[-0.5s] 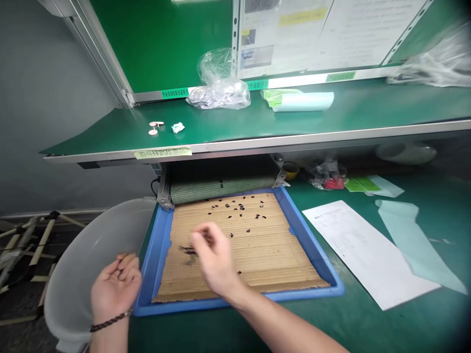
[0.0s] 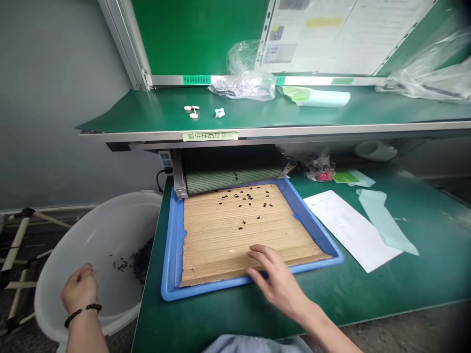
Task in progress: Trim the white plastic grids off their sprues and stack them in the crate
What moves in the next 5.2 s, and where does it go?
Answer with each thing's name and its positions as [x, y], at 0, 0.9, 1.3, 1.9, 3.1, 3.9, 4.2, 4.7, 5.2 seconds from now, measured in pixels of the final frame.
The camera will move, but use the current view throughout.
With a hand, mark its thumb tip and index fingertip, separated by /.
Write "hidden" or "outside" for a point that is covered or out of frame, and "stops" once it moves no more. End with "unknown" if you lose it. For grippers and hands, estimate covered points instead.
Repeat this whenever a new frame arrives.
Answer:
handful of small black plastic parts: [245, 200] [245, 200] [246, 199] [240, 199] [244, 214] [250, 220] [251, 220] [241, 216] [236, 223]
left hand: [94, 265]/[94, 265] [227, 195]/[222, 193] [226, 201]/[218, 194] [229, 199]/[228, 191] [234, 213]/[240, 208] [242, 231]/[238, 212] [246, 225]/[248, 216] [240, 209]/[243, 212] [233, 214]/[235, 214]
right hand: [252, 270]/[247, 256] [277, 197]/[271, 189] [266, 192]/[260, 187] [250, 194]/[244, 189] [256, 209]/[246, 207] [270, 230]/[263, 211] [260, 224]/[251, 216] [247, 220]/[239, 213] [256, 215]/[245, 212]

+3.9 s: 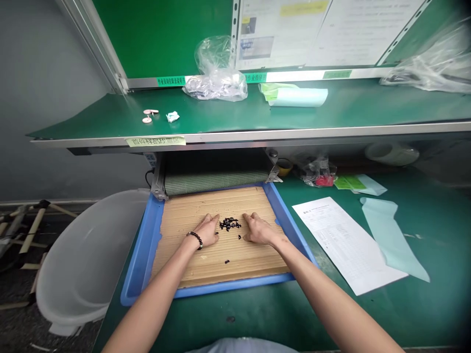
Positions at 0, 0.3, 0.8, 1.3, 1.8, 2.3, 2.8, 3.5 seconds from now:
handful of small black plastic parts: [230, 225] [230, 224] [217, 221] [208, 227] [199, 234] [201, 234] [206, 236] [202, 233]
left hand: [218, 235]/[218, 215] [224, 229]/[228, 220] [218, 213]/[220, 216] [206, 218]/[207, 218] [199, 224]/[200, 221] stops
right hand: [247, 236]/[245, 216] [238, 229]/[231, 220] [224, 225]/[218, 217] [222, 221]/[213, 217] [225, 228]/[220, 218] [222, 231]/[219, 235] [208, 229]/[201, 229] [227, 259]/[225, 264]

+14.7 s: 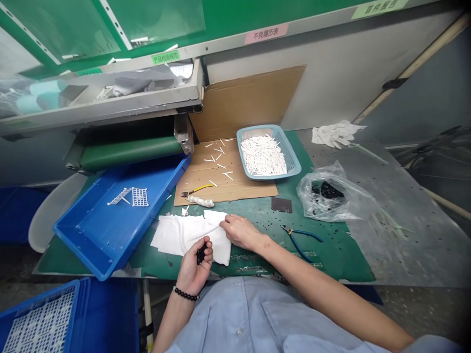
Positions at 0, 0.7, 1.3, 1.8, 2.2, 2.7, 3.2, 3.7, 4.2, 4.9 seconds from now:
handful of small black plastic parts: [201, 253] [216, 237] [227, 225] [240, 218] [249, 213] stops
blue-handled cutters: [300, 239] [300, 239] [300, 239] [300, 239] [287, 235] [291, 242] [285, 249] [267, 245] [262, 244] [277, 241]
small black plastic part: hidden hidden hidden hidden hidden hidden [245, 208] [244, 226] [245, 233] [241, 213]
left hand: [205, 241]/[207, 239] [247, 206]/[248, 209] [233, 213]/[237, 213] [247, 203]/[247, 202] unknown
right hand: [228, 227]/[225, 228] [311, 306]/[295, 300] [285, 217]/[279, 210] [291, 218]/[284, 209] [305, 246]/[308, 227] [309, 251]/[302, 248] [288, 256]/[282, 239] [268, 247]/[261, 229] [267, 250]/[258, 232] [279, 243]/[278, 232]

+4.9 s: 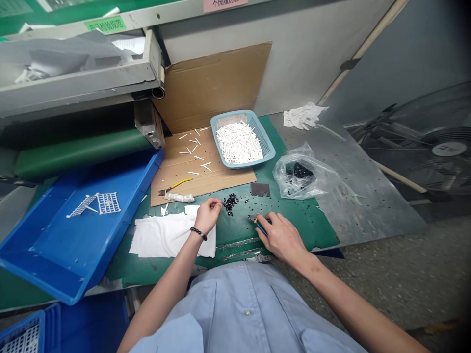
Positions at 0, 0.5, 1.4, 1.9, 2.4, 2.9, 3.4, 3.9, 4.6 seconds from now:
blue-handled cutters: [260, 225] [257, 226] [249, 224] [247, 224] [254, 222] [256, 223] [250, 226] [247, 228] [253, 224]
small black plastic part: hidden [225, 202] [229, 214] [233, 216] [216, 202] hidden hidden hidden hidden
left hand: [221, 205]/[222, 205] [223, 204]/[225, 204] [232, 213]/[228, 217] [235, 216]/[231, 220] [214, 202]/[215, 199] [221, 199]/[222, 201] [228, 213]/[229, 210] [232, 219]/[232, 216] [226, 209]/[226, 210]
right hand: [260, 227]/[258, 217] [257, 228]/[255, 217] [247, 227]/[243, 213] [247, 227]/[243, 217] [254, 225]/[254, 215] [255, 226]/[253, 215] [248, 229]/[244, 215] [247, 232]/[243, 221] [251, 226]/[249, 215]

